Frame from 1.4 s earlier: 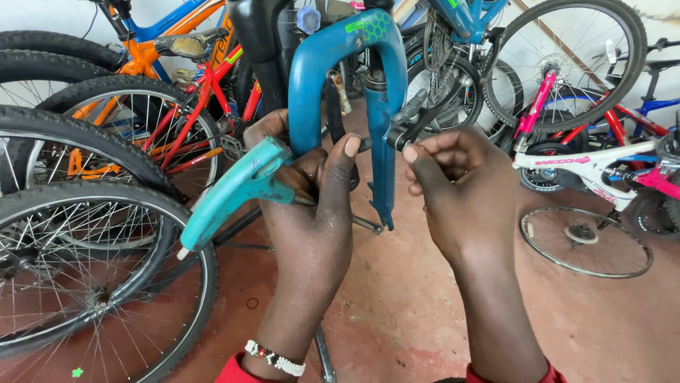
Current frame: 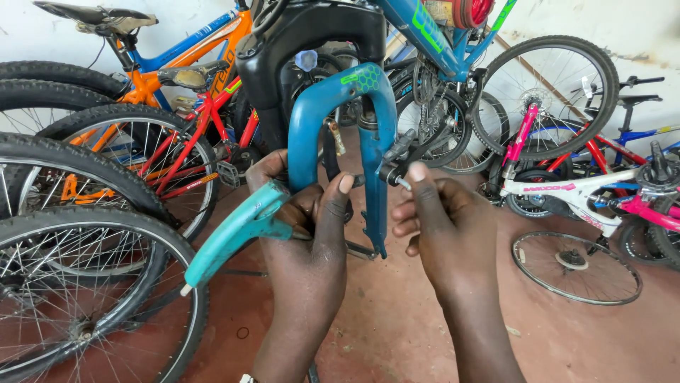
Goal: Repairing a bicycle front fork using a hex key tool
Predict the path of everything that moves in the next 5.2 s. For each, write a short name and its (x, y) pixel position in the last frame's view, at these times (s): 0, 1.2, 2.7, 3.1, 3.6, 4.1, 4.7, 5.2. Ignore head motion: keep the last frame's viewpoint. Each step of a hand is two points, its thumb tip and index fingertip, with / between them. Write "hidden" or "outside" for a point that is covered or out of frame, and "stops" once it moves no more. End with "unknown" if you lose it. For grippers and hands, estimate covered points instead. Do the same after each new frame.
teal T-handle hex key: (258, 220) (257, 230) (222, 209) (221, 209) (215, 199) (217, 190) (219, 251) (253, 364)
small silver brake bolt: (404, 184) (404, 185) (350, 224) (345, 221) (341, 217) hidden hidden hidden
blue and black bicycle front fork: (340, 144) (338, 140) (334, 144) (332, 144) (325, 145) (330, 143) (317, 195) (358, 156)
left hand: (342, 180)/(304, 166) (340, 183)/(298, 163) (328, 183)/(298, 172) (326, 181)/(293, 173) (321, 180)/(292, 171) (325, 179)/(292, 162) (286, 227)/(270, 281) (281, 359)/(290, 361)
right hand: (416, 167)/(404, 199) (400, 189)/(407, 191) (349, 240)/(351, 226) (350, 233)/(352, 229) (351, 217)/(345, 247) (351, 224)/(348, 244) (328, 261)/(344, 301) (351, 322)/(329, 339)

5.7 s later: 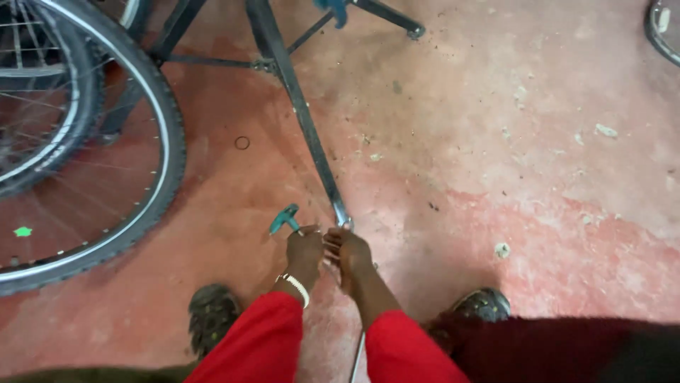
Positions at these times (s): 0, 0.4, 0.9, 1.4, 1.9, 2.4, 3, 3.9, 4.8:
teal T-handle hex key: (289, 220) (301, 212) (262, 191) outside hidden hidden hidden hidden hidden
left hand: (318, 237)/(321, 228) (315, 227)/(319, 221) (307, 207)/(314, 203) (214, 148)/(251, 156) unknown
right hand: (336, 230)/(327, 235) (326, 218)/(321, 215) (305, 191)/(310, 183) unknown

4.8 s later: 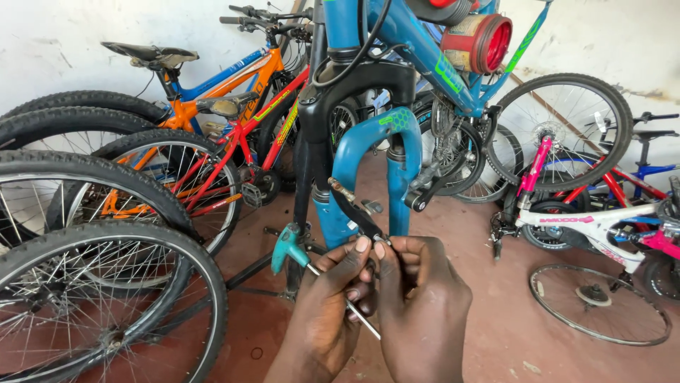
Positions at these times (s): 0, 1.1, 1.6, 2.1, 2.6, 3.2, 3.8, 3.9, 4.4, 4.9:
teal T-handle hex key: (295, 253) (301, 253) (298, 254) (291, 253) (294, 254) (296, 255) (303, 252) (315, 252) (386, 272) (410, 287)
left hand: (365, 239)/(370, 253) (363, 236)/(365, 274) (362, 239)/(362, 252) (363, 240)/(366, 255) (365, 245)/(369, 257) (364, 242)/(374, 259) (367, 248)/(372, 266) (372, 250)/(377, 277) (406, 324)/(415, 332) (450, 369)/(435, 363)
right hand: (381, 249)/(393, 248) (377, 237)/(373, 276) (378, 242)/(385, 257) (387, 231)/(377, 281) (372, 247)/(380, 260) (385, 231)/(381, 288) (374, 241)/(382, 272) (380, 235)/(381, 291) (387, 293)/(387, 285) (410, 297)/(407, 306)

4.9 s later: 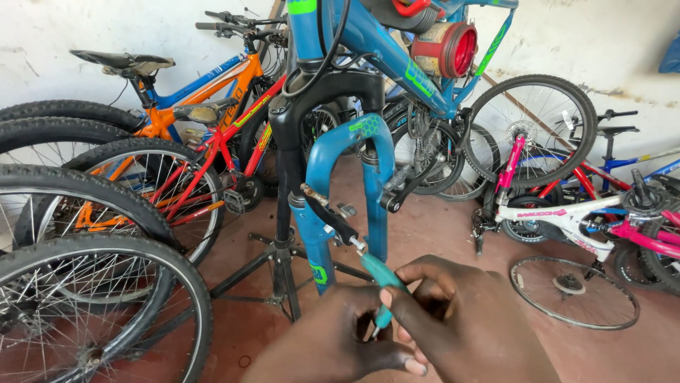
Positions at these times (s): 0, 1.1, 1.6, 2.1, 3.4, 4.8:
teal T-handle hex key: (387, 285) (399, 285) (409, 294) (416, 306) (352, 314) (453, 248)
small silver brake bolt: (357, 243) (360, 248) (330, 240) hidden (322, 270) (387, 245)
blue and black bicycle front fork: (342, 189) (342, 189) (342, 189) (342, 189) (339, 212) (351, 201)
left hand: (424, 360)/(411, 355) (397, 323)/(394, 325) (387, 340)/(385, 315) (412, 294)/(393, 282) (305, 276)/(320, 274) (369, 253)/(341, 251)
right hand: (387, 294)/(385, 303) (396, 297)/(395, 272) (415, 281)/(398, 274) (429, 303)/(413, 342) (334, 331)/(343, 376) (461, 274)/(459, 241)

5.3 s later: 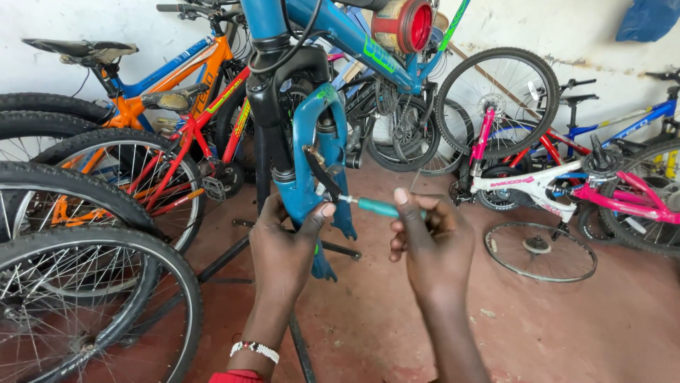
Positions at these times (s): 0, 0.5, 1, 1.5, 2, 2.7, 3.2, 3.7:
right hand: (401, 196)/(404, 198) (410, 202)/(399, 191) (407, 191)/(434, 177) (403, 201)/(402, 241) (406, 200)/(419, 215) (405, 206)/(407, 199) (399, 197)/(421, 185) (398, 212)/(395, 231)

